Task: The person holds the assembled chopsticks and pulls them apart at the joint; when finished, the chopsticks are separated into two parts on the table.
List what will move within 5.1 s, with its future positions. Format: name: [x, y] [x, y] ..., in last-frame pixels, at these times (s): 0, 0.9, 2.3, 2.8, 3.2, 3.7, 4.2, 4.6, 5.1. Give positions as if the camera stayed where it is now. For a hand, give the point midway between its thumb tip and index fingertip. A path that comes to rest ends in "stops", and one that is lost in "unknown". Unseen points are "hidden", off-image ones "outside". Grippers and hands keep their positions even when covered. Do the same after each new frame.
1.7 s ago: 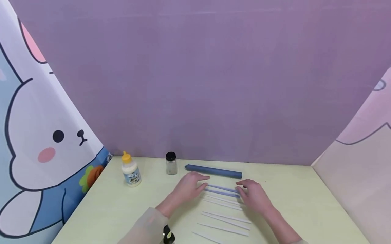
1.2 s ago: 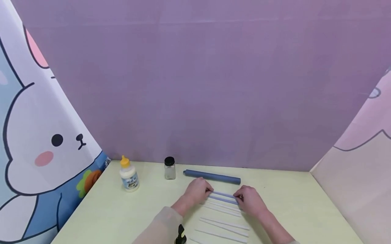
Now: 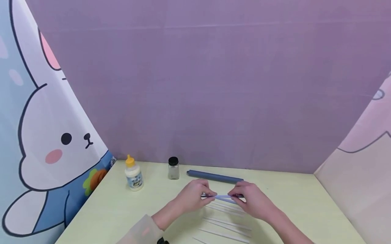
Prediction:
blue chopstick half: [213, 197] [200, 196] [168, 200] stops
blue chopstick half: [233, 197] [240, 199] [275, 211] [276, 211] [277, 212] [278, 213] [278, 213] hidden hidden
blue chopstick half: [232, 202] [232, 202] [232, 202] [232, 202] [232, 202] [228, 200] [229, 200] [232, 194] [232, 192]
left hand: [215, 198] [203, 197] [168, 200] [184, 193] [208, 193] [212, 196] unknown
right hand: [229, 198] [238, 200] [273, 213] [260, 202] [236, 198] [228, 201] [227, 201] [229, 195] [229, 194]

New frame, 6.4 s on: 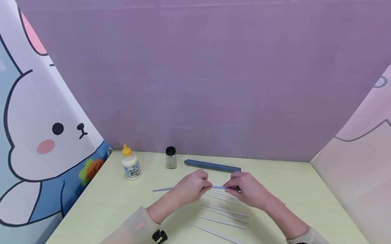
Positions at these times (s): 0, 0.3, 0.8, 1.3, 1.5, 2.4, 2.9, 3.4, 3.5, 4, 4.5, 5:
blue chopstick half: [213, 187] [212, 186] [213, 186] [206, 182] [192, 173] [181, 188] [175, 199] [170, 197] [171, 197] [165, 198] [160, 198] [160, 198]
blue chopstick half: [229, 188] [227, 184] [224, 186] [229, 183] [250, 176] [264, 197] [262, 207] [264, 207] [264, 207] hidden hidden hidden
left hand: [210, 189] [210, 187] [208, 189] [201, 185] [189, 178] [182, 188] [175, 199] [169, 198] [169, 198] [193, 188] [208, 191] [209, 190]
right hand: [223, 191] [224, 189] [223, 192] [231, 189] [247, 182] [258, 196] [260, 209] [262, 210] [262, 208] [244, 196] [230, 198] [228, 191]

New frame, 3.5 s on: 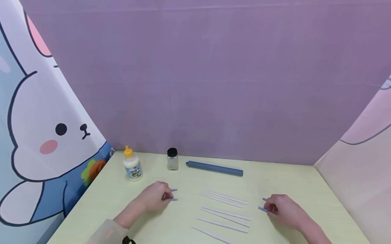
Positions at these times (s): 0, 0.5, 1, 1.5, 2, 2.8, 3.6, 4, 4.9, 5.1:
blue chopstick half: [170, 199] [165, 200] [159, 201] stops
white chopstick half: [237, 200] [237, 200] [233, 200] [229, 193] [228, 191] [221, 193] stops
left hand: [170, 199] [194, 190] [210, 193] [211, 192] [209, 191] [207, 196] [208, 197] stops
right hand: [265, 212] [246, 199] [232, 201] [229, 194] [220, 192] [221, 197] [225, 198] [223, 200] [226, 200] [226, 200]

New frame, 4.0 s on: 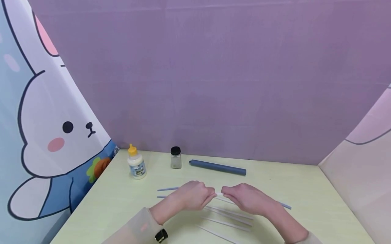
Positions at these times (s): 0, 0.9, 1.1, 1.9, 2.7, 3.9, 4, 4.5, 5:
white chopstick half: [216, 194] [218, 194] [218, 193] [217, 193] [219, 190] [182, 184] [180, 187] [174, 198] [173, 203]
white chopstick half: [224, 195] [226, 194] [226, 193] [226, 193] [226, 190] [262, 178] [266, 176] [277, 202] [270, 216]
left hand: [209, 198] [211, 198] [212, 197] [211, 197] [213, 195] [179, 189] [174, 191] [173, 199] [171, 204]
right hand: [226, 198] [228, 199] [229, 198] [229, 198] [230, 196] [264, 184] [267, 184] [272, 201] [268, 217]

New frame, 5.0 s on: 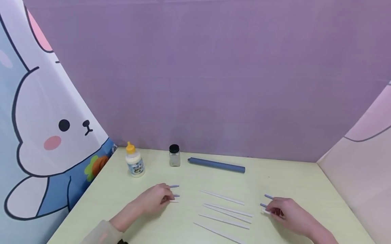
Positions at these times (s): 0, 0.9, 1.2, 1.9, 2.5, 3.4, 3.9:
white chopstick half: [172, 201] hidden hidden [164, 196] stops
white chopstick half: [269, 213] hidden hidden hidden hidden [274, 219] [274, 219]
white chopstick half: [233, 201] [233, 201] [233, 201] [229, 197] [228, 193] [228, 191] [227, 189]
left hand: [170, 202] [188, 194] [206, 194] [208, 197] [212, 195] [212, 194] [213, 191]
right hand: [267, 214] [255, 205] [239, 199] [229, 198] [224, 198] [225, 196] [224, 194]

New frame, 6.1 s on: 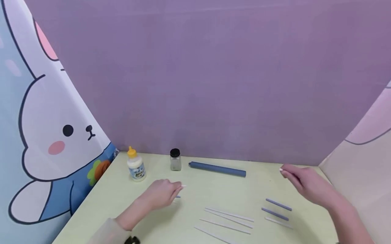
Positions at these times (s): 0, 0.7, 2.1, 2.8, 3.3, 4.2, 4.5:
white chopstick half: [181, 186] [174, 202] [170, 205] [168, 204] stops
white chopstick half: [247, 198] [282, 208] [276, 226] [280, 229] hidden hidden hidden
white assembled chopstick: [230, 214] [230, 214] [230, 214] [230, 214] [230, 214] [227, 206] [226, 194]
left hand: [180, 191] [174, 202] [169, 204] [201, 199] [220, 208] [220, 207] [218, 196]

